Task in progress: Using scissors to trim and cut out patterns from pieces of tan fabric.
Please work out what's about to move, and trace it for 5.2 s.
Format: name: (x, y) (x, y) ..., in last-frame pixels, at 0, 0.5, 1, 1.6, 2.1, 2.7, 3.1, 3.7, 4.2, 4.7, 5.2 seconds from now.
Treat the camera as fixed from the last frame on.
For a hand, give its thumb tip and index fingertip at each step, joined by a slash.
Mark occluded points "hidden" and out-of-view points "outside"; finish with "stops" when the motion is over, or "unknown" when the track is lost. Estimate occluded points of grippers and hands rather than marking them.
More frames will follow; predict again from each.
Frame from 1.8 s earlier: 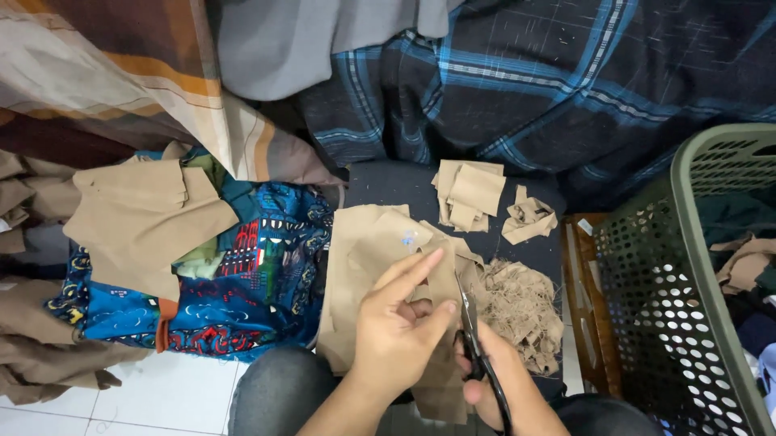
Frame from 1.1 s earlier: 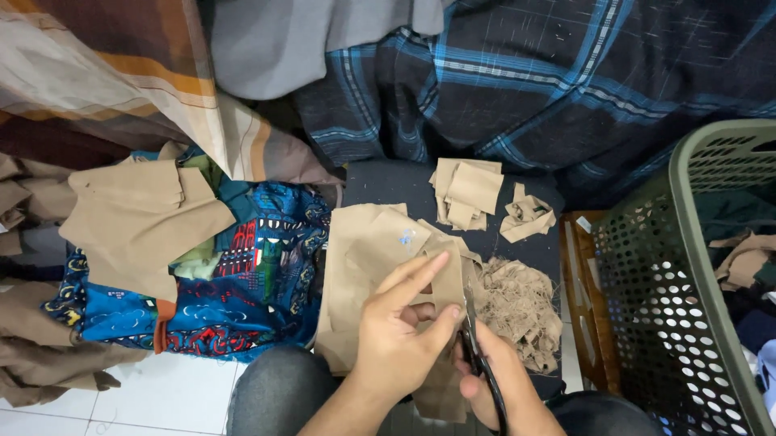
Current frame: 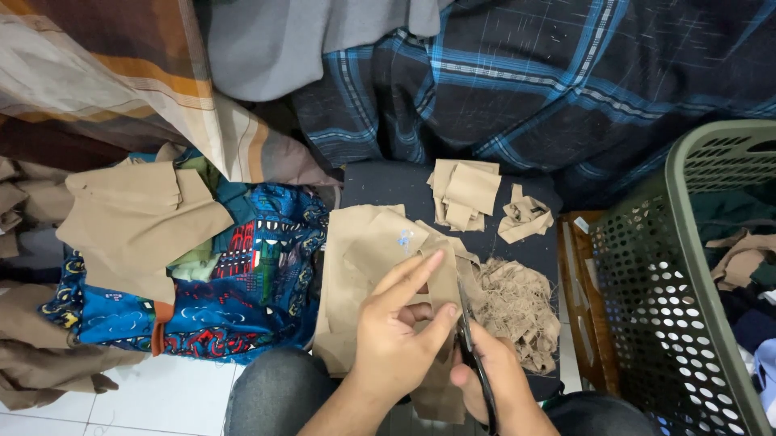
tan fabric strip: (443, 289) (443, 289) (451, 295) (459, 300) (460, 300) (459, 297) (441, 293) (433, 283) (430, 280) (443, 291) (454, 297)
left hand: (451, 308)/(441, 257) (452, 308)/(441, 257) (457, 313)/(451, 263) (463, 320)/(461, 269) (466, 322)/(460, 270) (464, 320)/(461, 270) (452, 309)/(447, 264) (442, 301)/(431, 260) (438, 299)/(427, 251) (448, 310)/(445, 260) (458, 314)/(463, 282)
right hand: (448, 365)/(447, 351) (446, 369)/(447, 348) (451, 350)/(452, 345) (472, 365)/(458, 344) (467, 362)/(453, 335) (452, 359)/(445, 337) (437, 369)/(447, 343) (458, 345)/(445, 337) (452, 362)/(445, 353) (453, 347)/(449, 352) (451, 356)/(454, 344)

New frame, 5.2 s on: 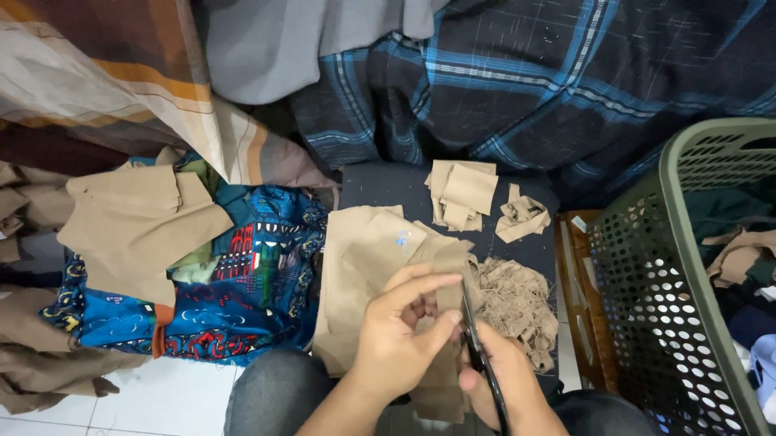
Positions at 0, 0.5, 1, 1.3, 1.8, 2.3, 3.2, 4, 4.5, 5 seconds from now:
black-handled scissors: (477, 350) (469, 349) (469, 348) (483, 334) (468, 340) (468, 349) stops
tan fabric strip: (450, 296) (431, 283) (433, 287) (432, 287) (425, 281) (418, 278) (434, 289) stops
left hand: (454, 312)/(459, 280) (437, 293)/(441, 259) (441, 305)/(440, 255) (440, 310)/(436, 249) (432, 303)/(421, 234) (424, 296)/(409, 227) (444, 316)/(437, 246) stops
right hand: (449, 355)/(452, 343) (459, 320)/(446, 349) (445, 372)/(440, 329) (461, 330)/(452, 325) (446, 366)/(445, 333) (460, 347)/(439, 361) (444, 371)/(439, 342) (447, 372)/(434, 341) (450, 372)/(439, 342) (451, 371)/(444, 342)

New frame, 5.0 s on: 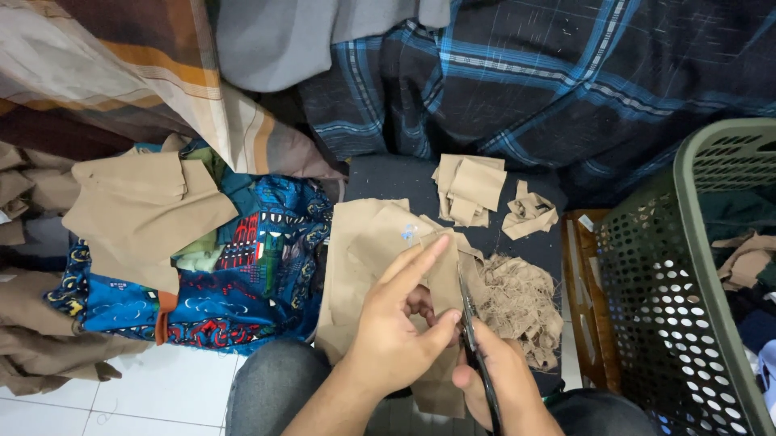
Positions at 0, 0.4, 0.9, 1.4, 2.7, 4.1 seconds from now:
left hand: (451, 312)/(447, 239) (452, 310)/(446, 238) (450, 310)/(445, 238) (442, 289)/(447, 250) (455, 305)/(457, 251) (454, 304)/(449, 245)
right hand: (456, 368)/(448, 339) (446, 365)/(452, 342) (439, 360)/(449, 339) (455, 348)/(443, 342) (442, 345)/(449, 346) (447, 367)/(451, 342)

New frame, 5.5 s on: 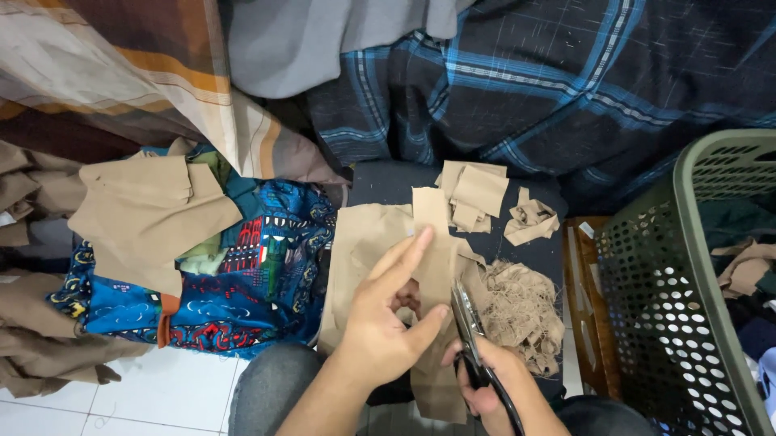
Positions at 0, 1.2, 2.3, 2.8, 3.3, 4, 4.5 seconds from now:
tan fabric strip: (433, 266) (449, 284) stops
left hand: (442, 306)/(430, 234) (453, 297)/(452, 269) (456, 307)/(457, 267) stops
right hand: (458, 365)/(443, 362) (462, 344)/(448, 345) (464, 378)/(444, 351) (461, 367)/(452, 353) (472, 379)/(452, 356) (449, 347)/(457, 362) (460, 351)/(450, 339)

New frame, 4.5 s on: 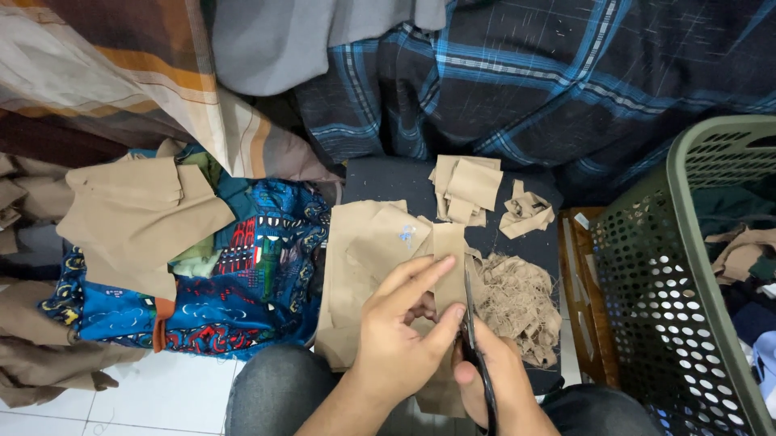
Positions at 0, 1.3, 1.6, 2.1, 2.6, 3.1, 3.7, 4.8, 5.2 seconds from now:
tan fabric strip: (449, 285) (446, 282) (438, 280) (437, 281) (455, 296) (455, 297) (455, 297) (461, 302) (461, 302)
left hand: (456, 306)/(453, 262) (454, 306)/(450, 258) (440, 288)/(445, 266) (444, 292)/(442, 265) (461, 304)/(461, 279) (461, 305)/(462, 279) (462, 306)/(463, 278) (465, 313)/(467, 278) (468, 314)/(468, 278)
right hand: (457, 346)/(447, 335) (447, 361)/(446, 337) (434, 363)/(446, 345) (466, 375)/(440, 350) (481, 374)/(451, 340) (468, 358)/(459, 353) (465, 360)/(457, 341) (483, 367)/(438, 319) (475, 356)/(449, 332)

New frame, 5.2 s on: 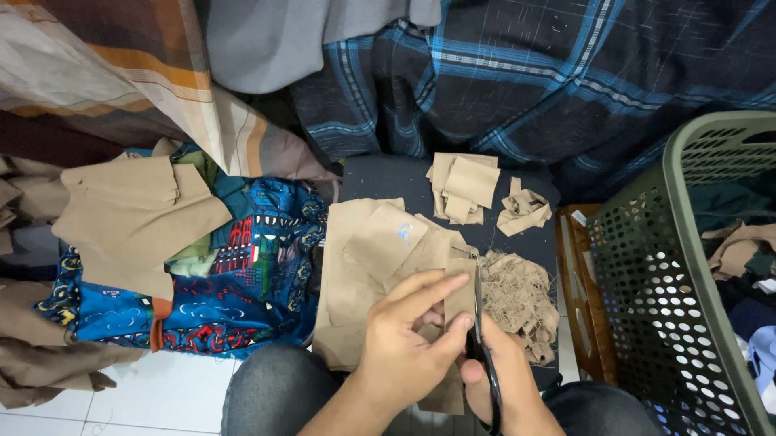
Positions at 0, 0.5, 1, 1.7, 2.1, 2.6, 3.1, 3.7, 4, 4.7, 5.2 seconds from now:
black-handled scissors: (480, 342) (478, 341) (496, 330) (478, 337) (475, 341) (473, 342) (472, 341) (470, 339) (470, 338) (512, 314) (539, 305)
tan fabric strip: (458, 302) (457, 301) (450, 292) (433, 272) (429, 270) (427, 270) (428, 269) (425, 269) (425, 269) (462, 283) (476, 296)
left hand: (465, 314)/(466, 278) (464, 314)/(464, 277) (455, 306)/(457, 265) (435, 290)/(433, 237) (431, 288)/(422, 236) (432, 287)/(418, 235) (432, 286)/(418, 233) (430, 284)/(416, 232) (428, 283)/(415, 231) (462, 332)/(456, 244) (473, 312)/(479, 286)
right hand: (473, 355)/(447, 332) (465, 356)/(454, 338) (470, 340)/(465, 312) (466, 374)/(448, 327) (444, 367)/(444, 332) (457, 360)/(444, 337) (456, 340)/(442, 345) (440, 375)/(447, 346) (441, 376)/(443, 344) (469, 322)/(473, 290) (501, 291)/(516, 272)

